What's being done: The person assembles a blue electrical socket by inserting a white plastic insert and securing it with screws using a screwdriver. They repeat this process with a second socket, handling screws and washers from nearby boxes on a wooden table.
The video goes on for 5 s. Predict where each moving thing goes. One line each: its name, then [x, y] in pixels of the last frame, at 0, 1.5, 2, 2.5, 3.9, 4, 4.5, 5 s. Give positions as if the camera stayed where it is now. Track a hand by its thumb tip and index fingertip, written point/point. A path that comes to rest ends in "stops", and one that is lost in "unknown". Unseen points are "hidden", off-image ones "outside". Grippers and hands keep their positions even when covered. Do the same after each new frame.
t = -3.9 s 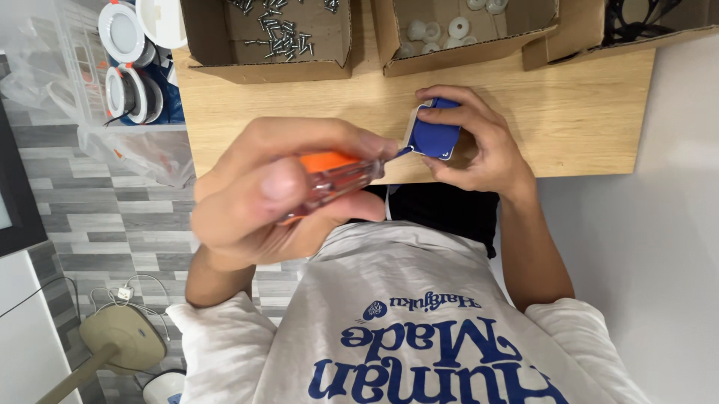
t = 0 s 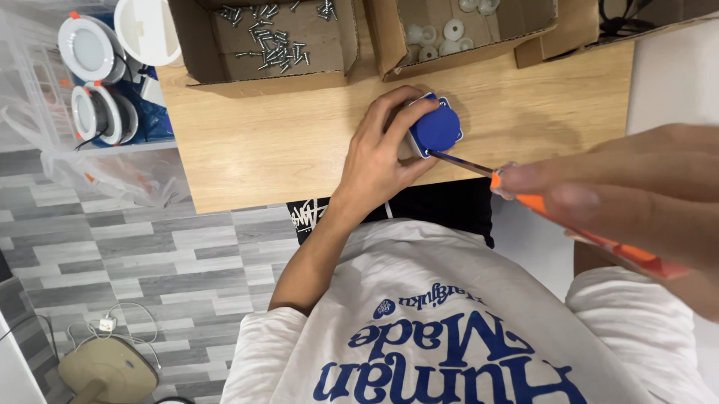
orange-handled screwdriver: [528, 195] hidden [505, 217] [532, 235] [522, 201] [504, 191] [497, 216] [501, 213]

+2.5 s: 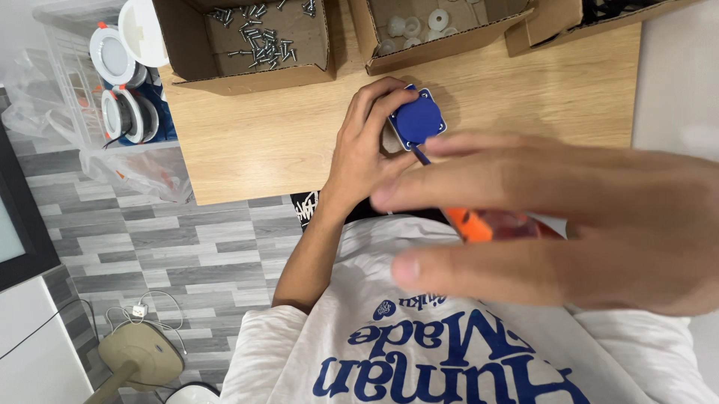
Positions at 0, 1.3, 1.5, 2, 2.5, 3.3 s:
orange-handled screwdriver: [463, 215] [473, 185] [442, 172] [460, 203] [460, 199] [461, 191]
right hand: [388, 208]/[414, 198] [551, 184]/[541, 211] [430, 162]/[421, 197] [400, 231]/[384, 210] unknown

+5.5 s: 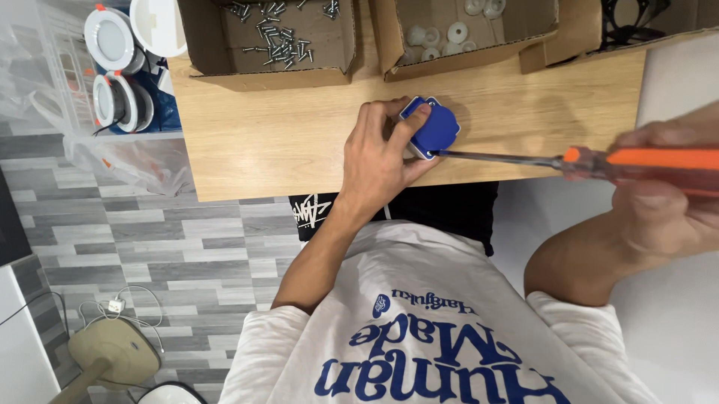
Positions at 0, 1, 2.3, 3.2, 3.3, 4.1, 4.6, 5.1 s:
orange-handled screwdriver: [584, 163] [534, 168] [486, 193] [474, 195] [473, 195] [481, 189] [526, 175] [572, 161]
blue socket with white housing: [430, 128] [436, 145] [434, 169] [422, 176] [423, 179] [385, 176] [134, 159] [107, 121]
left hand: [446, 154]/[427, 115] [445, 179]/[429, 123] [439, 209]/[436, 164] [420, 207]/[433, 165] [424, 212]/[432, 160] [403, 222]/[379, 136] [112, 193]/[107, 112] [64, 118]/[99, 100]
right hand: [641, 195]/[631, 154] [539, 130]/[523, 116] [456, 211]/[456, 144] [455, 214]/[449, 146] [448, 209]/[446, 154] [447, 197]/[441, 138] [598, 125]/[539, 142] [598, 111]/[580, 138]

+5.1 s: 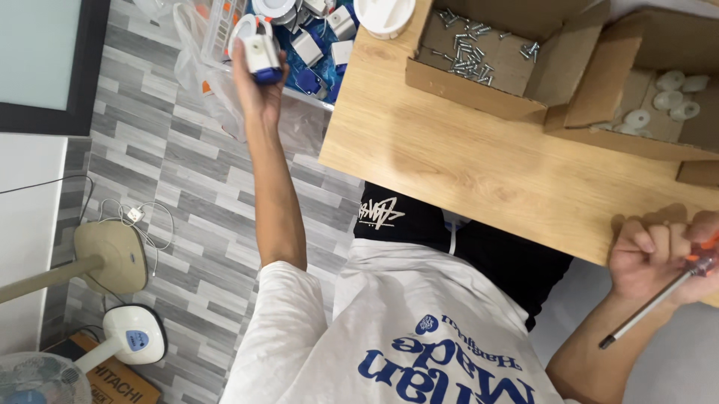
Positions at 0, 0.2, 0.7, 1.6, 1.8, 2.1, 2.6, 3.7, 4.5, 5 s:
orange-handled screwdriver: [685, 275] [686, 274] [677, 265] [569, 203] [550, 198] [546, 187] [555, 162] [560, 155] stops
blue socket with white housing: [263, 58] [275, 67] hidden hidden hidden hidden hidden hidden hidden hidden
blue socket with black core: hidden hidden hidden hidden hidden hidden outside [530, 204] [529, 196] [533, 208]
left hand: [238, 42]/[263, 38] [255, 40]/[266, 44] [263, 16]/[270, 15] outside outside outside outside [501, 193]/[503, 185] [511, 220]/[517, 185] [538, 242]/[506, 194]
right hand: outside/[700, 257] [716, 244]/[709, 255] [716, 237]/[705, 233] [610, 234]/[621, 224] [581, 235]/[601, 219] [582, 227]/[598, 212] [594, 200]/[606, 187] outside outside outside

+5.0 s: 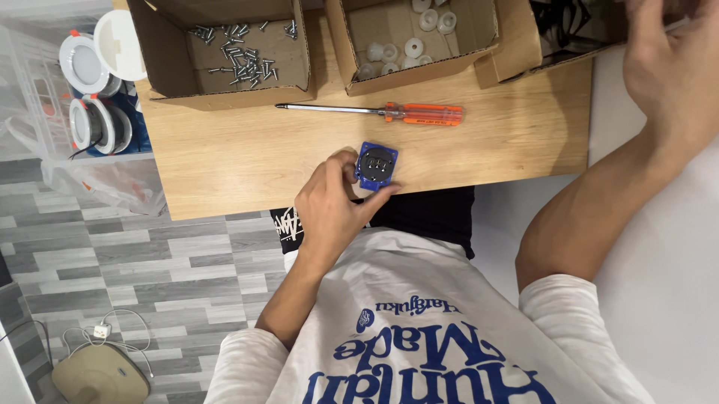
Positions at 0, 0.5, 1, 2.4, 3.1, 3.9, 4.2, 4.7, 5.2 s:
blue socket with black core: [376, 166] [383, 156] [383, 156] [386, 149] [388, 150] [390, 153] stops
black rubber gasket: hidden [571, 73] [399, 174] [387, 153] [389, 154] [390, 159] stops
left hand: [402, 192]/[353, 164] [402, 194]/[353, 164] [383, 195]/[387, 195] [379, 167]/[385, 164] [382, 169]/[384, 166] [381, 171]/[383, 177] [382, 177]/[384, 179] [393, 180]/[381, 176] [392, 177]/[378, 154]
right hand: outside/[642, 6] [579, 69]/[580, 79] [410, 187]/[412, 202] [407, 155]/[402, 160] [407, 155]/[402, 159] [409, 163]/[404, 170] [409, 167]/[405, 172] [419, 155]/[411, 144] [410, 146]/[406, 143]

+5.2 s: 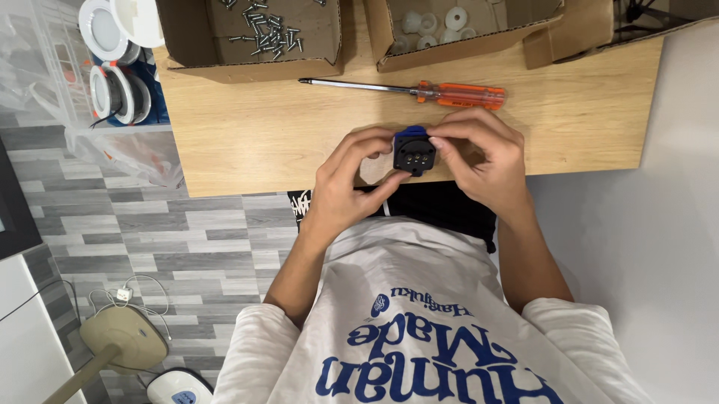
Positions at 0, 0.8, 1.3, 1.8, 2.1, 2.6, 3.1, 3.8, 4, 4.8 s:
blue socket with black core: [415, 150] [425, 154] [399, 134] [390, 130] [388, 130] [386, 124] [379, 119] [355, 129] [384, 145] [421, 157]
black rubber gasket: [415, 155] [424, 159] [398, 139] [391, 133] [391, 133] [390, 124] [382, 119] [360, 130] [392, 147] hidden
white plastic socket housing: hidden hidden hidden outside outside outside [467, 128] [419, 156] [422, 154] [438, 157]
left hand: [412, 175]/[399, 150] [412, 148]/[412, 139] [410, 172]/[403, 105] [408, 174]/[392, 110] [406, 173]/[389, 108] [403, 171]/[388, 101] [399, 164]/[373, 95] [343, 157]/[336, 117] [386, 180]/[371, 119] [436, 193]/[434, 147]
right hand: [433, 142]/[430, 139] [444, 142]/[439, 136] [458, 129]/[457, 113] outside outside outside [460, 173]/[479, 106] [426, 189]/[428, 137] [424, 187]/[428, 134] [424, 187]/[428, 131]

